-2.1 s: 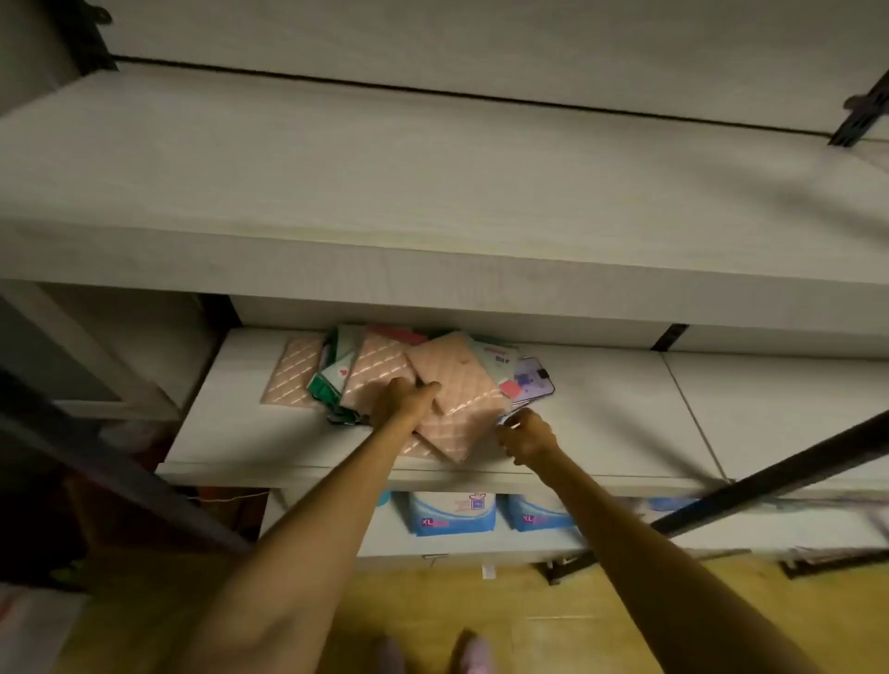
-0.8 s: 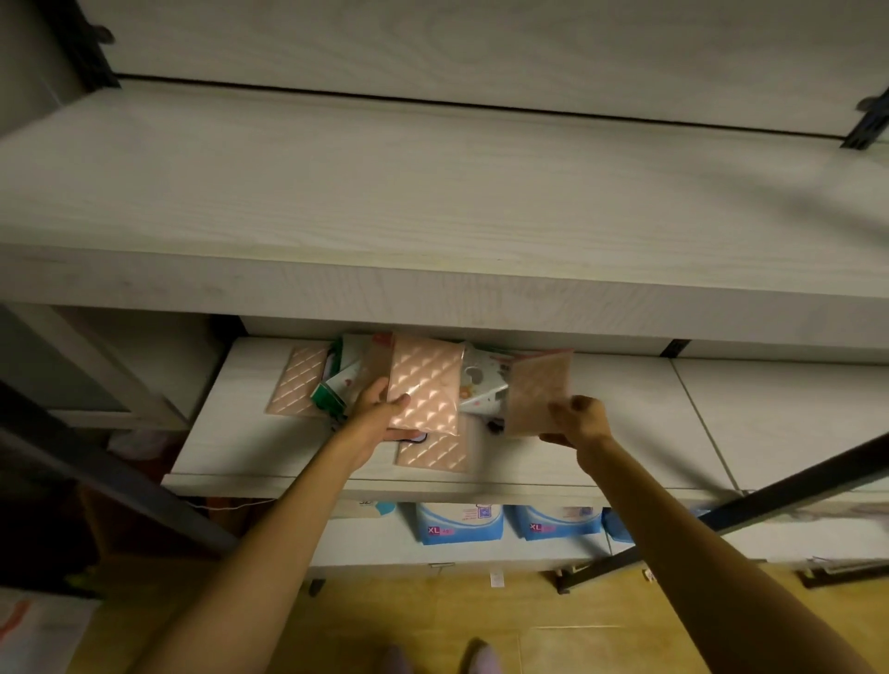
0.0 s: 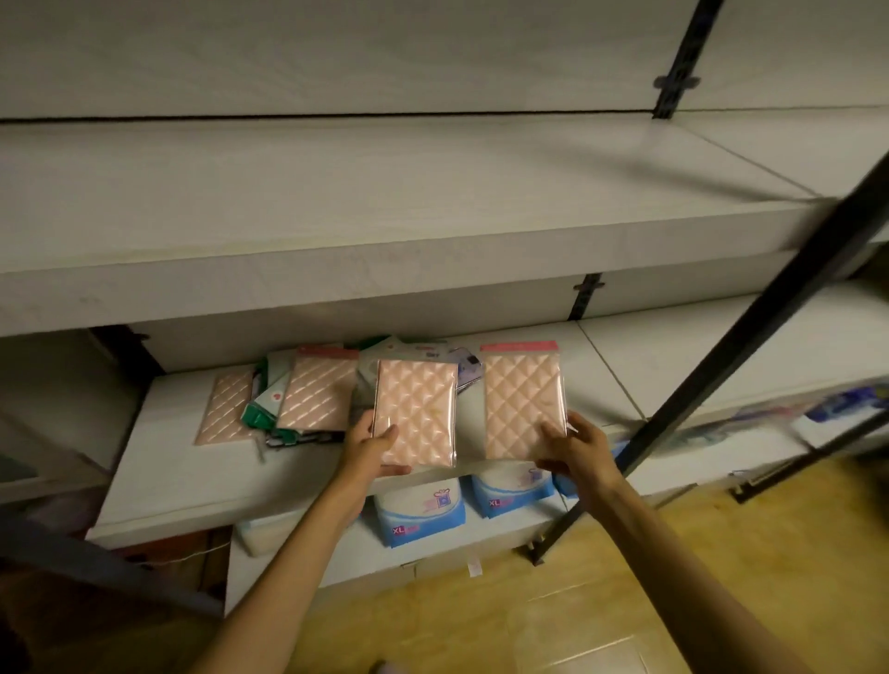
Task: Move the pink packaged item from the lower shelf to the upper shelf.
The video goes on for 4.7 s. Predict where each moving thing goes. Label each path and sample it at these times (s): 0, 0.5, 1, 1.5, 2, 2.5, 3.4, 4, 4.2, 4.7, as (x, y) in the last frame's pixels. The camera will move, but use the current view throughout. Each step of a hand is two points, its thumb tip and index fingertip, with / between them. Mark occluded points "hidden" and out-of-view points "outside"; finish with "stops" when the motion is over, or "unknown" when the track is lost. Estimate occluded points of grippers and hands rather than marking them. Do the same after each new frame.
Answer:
pink quilted packet: (415, 413) (595, 459) (883, 421) outside outside outside outside stops
pink quilted packet: (524, 402) (830, 511) outside outside outside outside outside outside outside outside
left hand: (395, 426)/(392, 413) (571, 478)/(579, 466) (867, 441)/(861, 424) outside outside outside outside outside outside outside
right hand: (542, 424)/(544, 411) (762, 505)/(750, 489) outside outside outside outside outside outside outside outside

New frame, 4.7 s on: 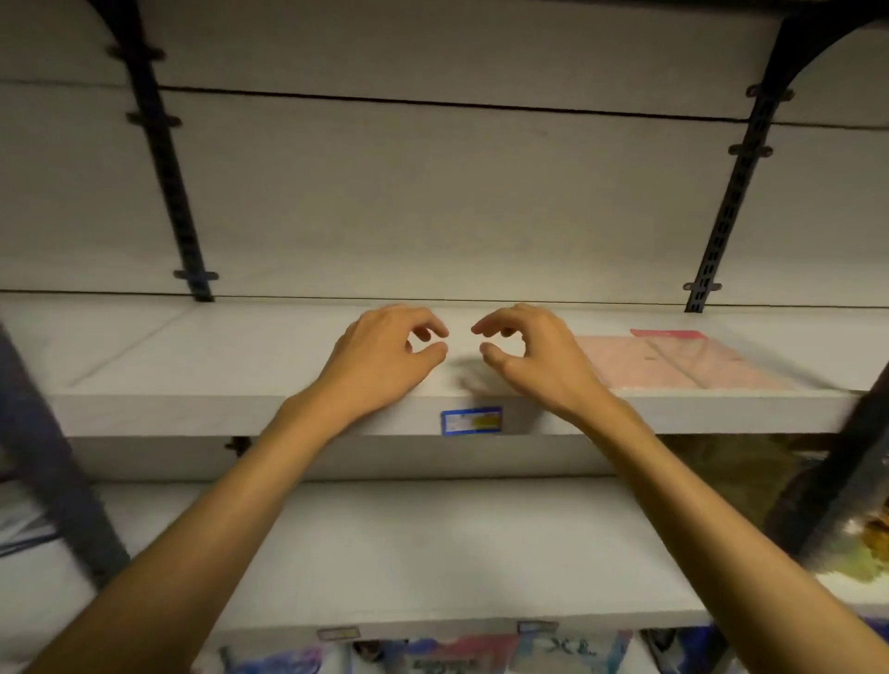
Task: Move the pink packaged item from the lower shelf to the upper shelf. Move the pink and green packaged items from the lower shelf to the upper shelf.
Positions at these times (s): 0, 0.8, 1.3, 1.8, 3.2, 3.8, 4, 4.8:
left hand: (444, 341)/(450, 332) outside outside outside outside outside outside outside
right hand: (485, 344)/(472, 332) outside outside outside outside/(28, 505) outside outside outside

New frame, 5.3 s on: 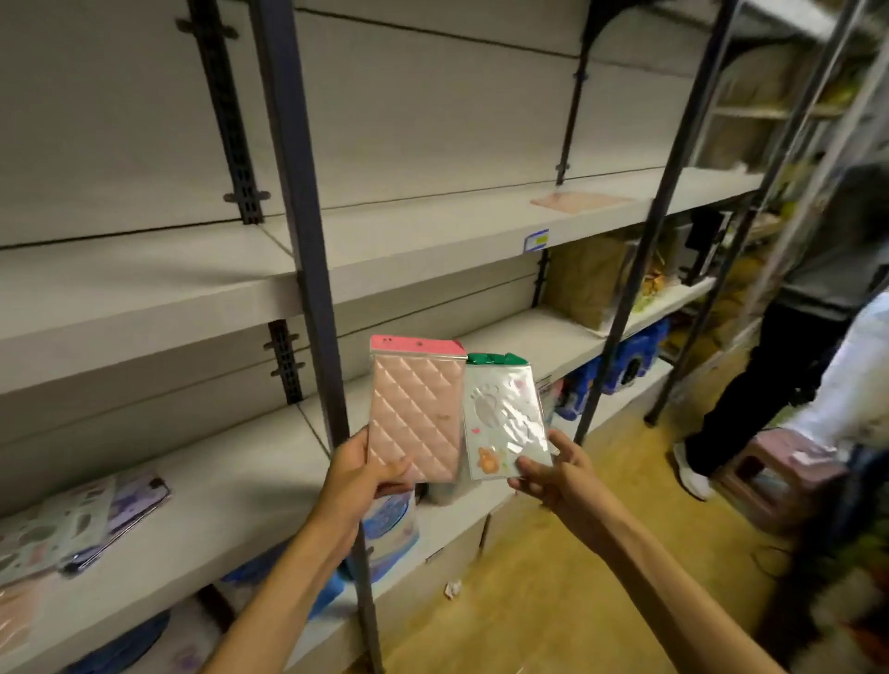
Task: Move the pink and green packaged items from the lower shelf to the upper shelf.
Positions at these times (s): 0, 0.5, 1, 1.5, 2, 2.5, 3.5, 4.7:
pink quilted packet: (417, 410) (524, 242) (510, 161) (520, 153) (551, 154) (576, 156) (607, 191) (643, 178)
green footprint packet: (504, 417) (578, 256) (542, 193) (525, 204) (532, 215) (546, 213) (546, 213) hidden
left hand: (409, 462)/(405, 435) (519, 276)/(520, 254) (500, 190)/(495, 174) (504, 180)/(493, 168) (529, 180)/(518, 169) (550, 181)/(545, 170) (556, 180)/(552, 186) (526, 202)/(513, 192)
right hand: (517, 469)/(517, 431) (594, 282)/(586, 271) (562, 207)/(554, 200) (542, 203)/(541, 203) (553, 207)/(548, 212) (574, 167)/(567, 188) (614, 192)/(618, 197) (552, 197)/(534, 192)

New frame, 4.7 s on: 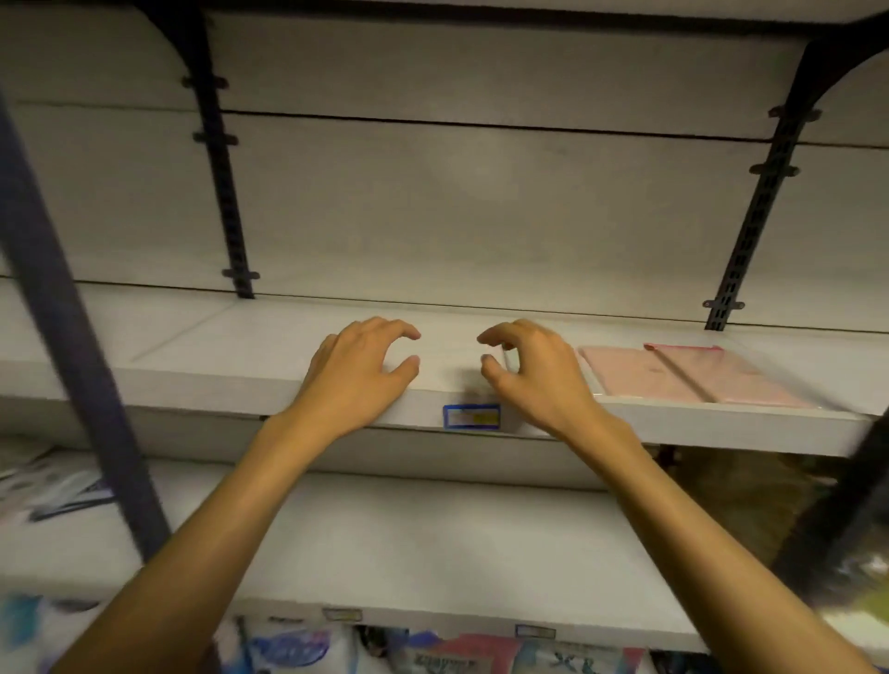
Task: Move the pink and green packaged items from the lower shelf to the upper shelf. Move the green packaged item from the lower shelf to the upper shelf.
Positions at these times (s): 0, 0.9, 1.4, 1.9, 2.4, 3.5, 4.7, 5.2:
green footprint packet with pink stickers: hidden (44, 479) (44, 479) (44, 479) (44, 479) (34, 480) (16, 523) (0, 626)
left hand: (414, 355)/(419, 334) outside outside outside outside outside outside outside
right hand: (487, 358)/(480, 341) outside outside outside outside outside/(62, 463) outside/(10, 545) outside

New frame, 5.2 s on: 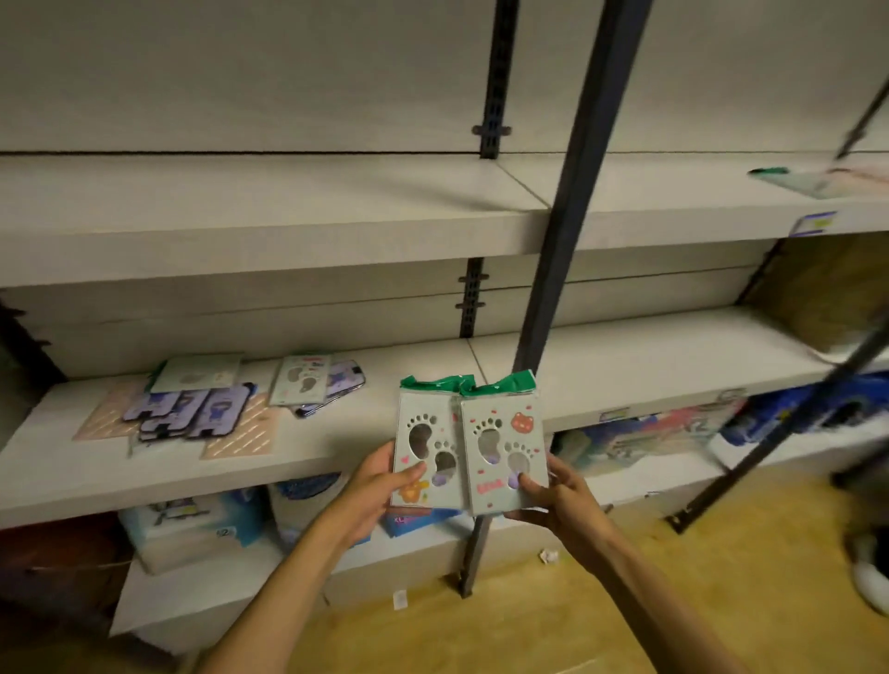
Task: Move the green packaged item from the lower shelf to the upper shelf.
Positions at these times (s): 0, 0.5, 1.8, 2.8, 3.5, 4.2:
green footprint packet with orange bear: (429, 445) (664, 349) (767, 147) (761, 187) stops
green footprint packet with pink stickers: (504, 446) (736, 360) (824, 169) (819, 182) (846, 174) (846, 174)
left hand: (426, 471)/(426, 449) (671, 369)/(670, 345) (776, 152)/(758, 148) (776, 187)/(726, 179) (825, 176)/(795, 169) (693, 293)/(678, 275)
right hand: (518, 480)/(513, 462) (765, 403)/(750, 384) (851, 167)/(848, 172) (847, 181)/(835, 181) (853, 179)/(830, 169) (708, 289)/(683, 279)

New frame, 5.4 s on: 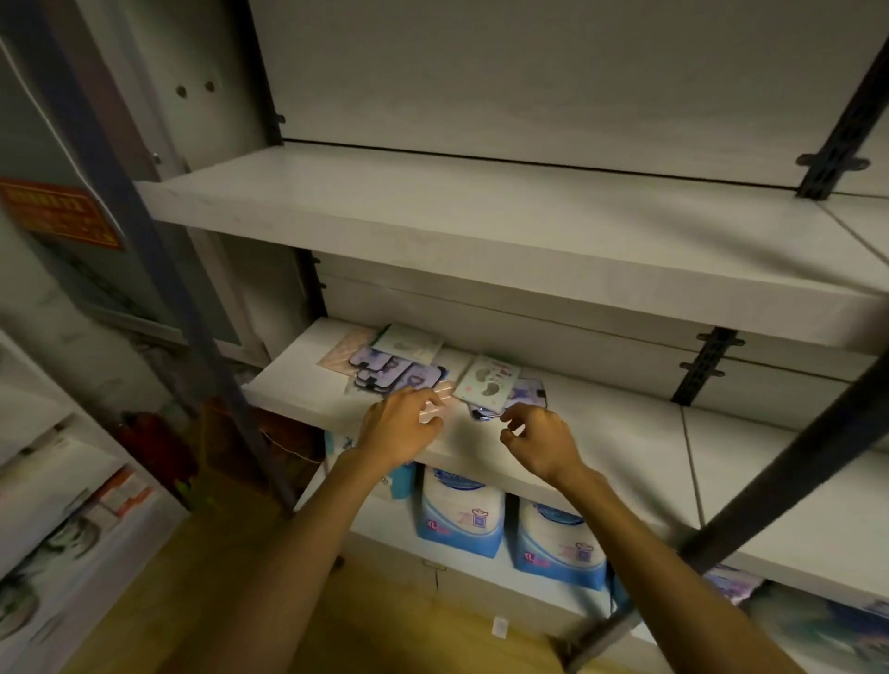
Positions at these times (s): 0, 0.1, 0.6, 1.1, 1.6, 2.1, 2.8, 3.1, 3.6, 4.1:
green footprint packet with orange label: (408, 343) (408, 343) (408, 343) (408, 343) (401, 349) (399, 357) (470, 407) (556, 481) (827, 660) outside
green Happy Day footprint packet: (488, 382) (488, 382) (488, 382) (488, 382) (486, 382) (491, 381) (544, 440) (654, 538) outside outside
left hand: (439, 418)/(441, 402) (425, 402)/(423, 392) (414, 368)/(412, 378) (424, 349)/(434, 359) (399, 352)/(410, 361) (381, 366)/(385, 359) (438, 422)/(446, 405) (515, 500)/(530, 479) outside/(798, 657) outside
right hand: (500, 430)/(499, 417) (489, 420)/(491, 408) (476, 403)/(484, 399) (489, 406)/(497, 401) (471, 386)/(515, 393) (474, 383)/(497, 395) (544, 469)/(552, 461) (657, 583)/(665, 568) outside outside

